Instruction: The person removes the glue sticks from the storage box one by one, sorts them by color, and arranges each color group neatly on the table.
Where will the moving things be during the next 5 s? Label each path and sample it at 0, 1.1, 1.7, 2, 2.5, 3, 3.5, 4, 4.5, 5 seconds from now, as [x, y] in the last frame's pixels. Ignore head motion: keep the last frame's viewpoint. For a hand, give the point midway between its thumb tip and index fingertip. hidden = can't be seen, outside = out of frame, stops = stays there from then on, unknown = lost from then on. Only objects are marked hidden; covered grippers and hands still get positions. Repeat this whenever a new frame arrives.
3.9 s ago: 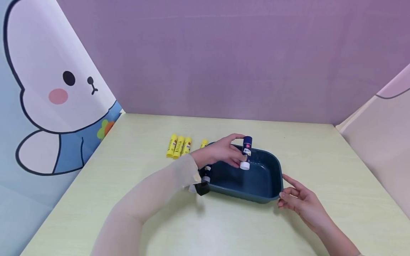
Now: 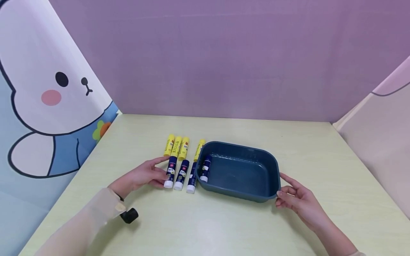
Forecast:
navy glue stick with white base: [206, 169] [206, 169] [206, 169] [206, 169] [206, 169] [206, 169] [206, 169] [227, 170] [229, 170] [231, 169]

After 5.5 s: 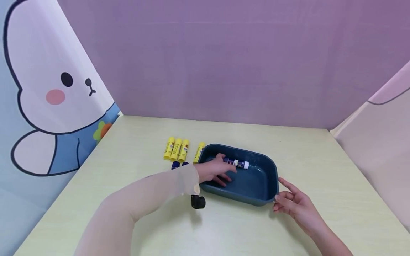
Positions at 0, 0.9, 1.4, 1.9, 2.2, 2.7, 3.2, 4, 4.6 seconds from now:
navy glue stick with white base: [236, 164] [235, 178] [234, 178] [231, 167] [231, 157] [223, 152] [214, 150] [192, 147] [174, 151]
left hand: [229, 163] [238, 175] [237, 172] [232, 158] [229, 151] [219, 143] [214, 141] [194, 140] [173, 144]

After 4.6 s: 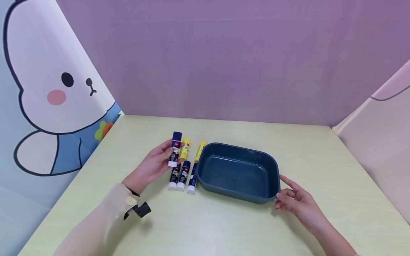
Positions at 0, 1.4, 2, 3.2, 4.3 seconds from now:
navy glue stick with white base: [175, 149] [159, 164] [161, 170] [165, 174] hidden
left hand: [174, 143] [156, 158] [158, 164] [164, 168] unknown

